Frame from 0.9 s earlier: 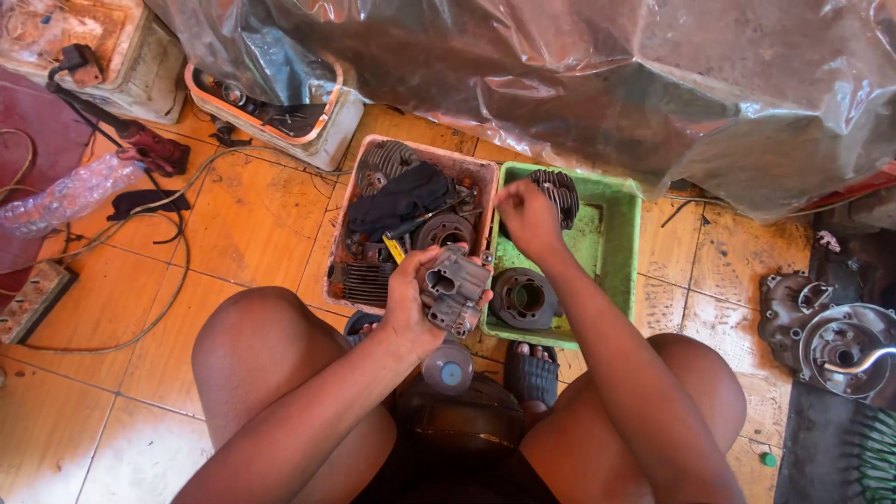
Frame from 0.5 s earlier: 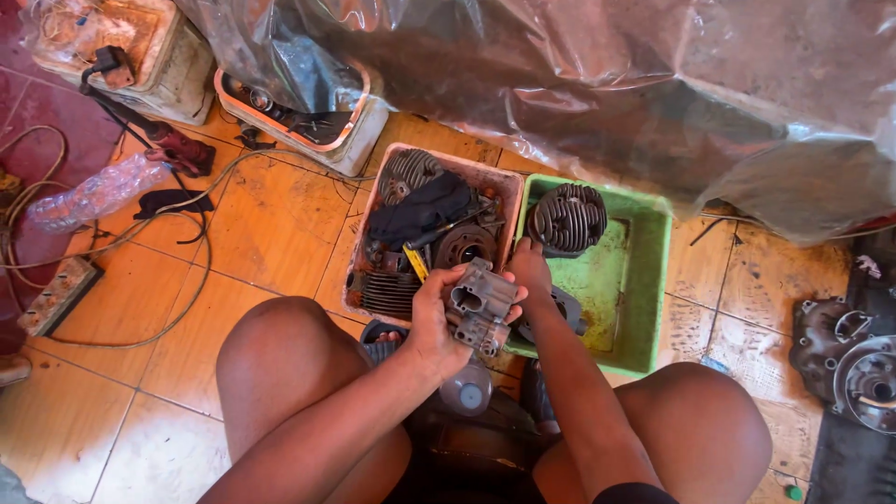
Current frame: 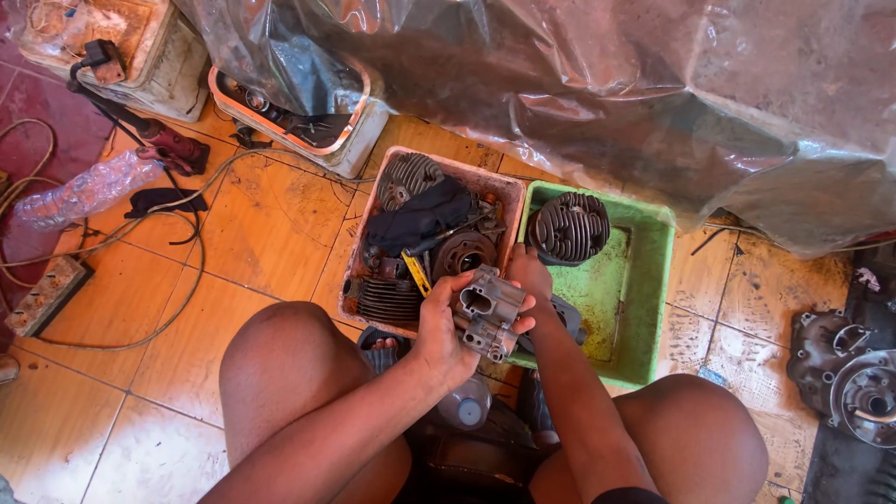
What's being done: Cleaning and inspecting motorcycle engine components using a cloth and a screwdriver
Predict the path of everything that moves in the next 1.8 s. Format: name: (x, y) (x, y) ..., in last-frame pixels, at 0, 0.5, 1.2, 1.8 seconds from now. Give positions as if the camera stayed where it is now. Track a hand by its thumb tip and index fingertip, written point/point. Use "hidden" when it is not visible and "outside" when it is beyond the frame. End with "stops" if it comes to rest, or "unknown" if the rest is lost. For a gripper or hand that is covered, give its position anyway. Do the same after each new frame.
grey metal engine component: (489, 314) (495, 311) (478, 358) (492, 371)
thin brass-coloured metal rod: hidden hidden (546, 382) (537, 411)
left hand: (477, 281)/(496, 284) (472, 265)/(507, 268) (429, 304)/(522, 290) (455, 311)/(534, 310)
right hand: (513, 265)/(517, 256) (551, 227)/(557, 226) (569, 392)/(579, 387) (540, 419)/(551, 409)

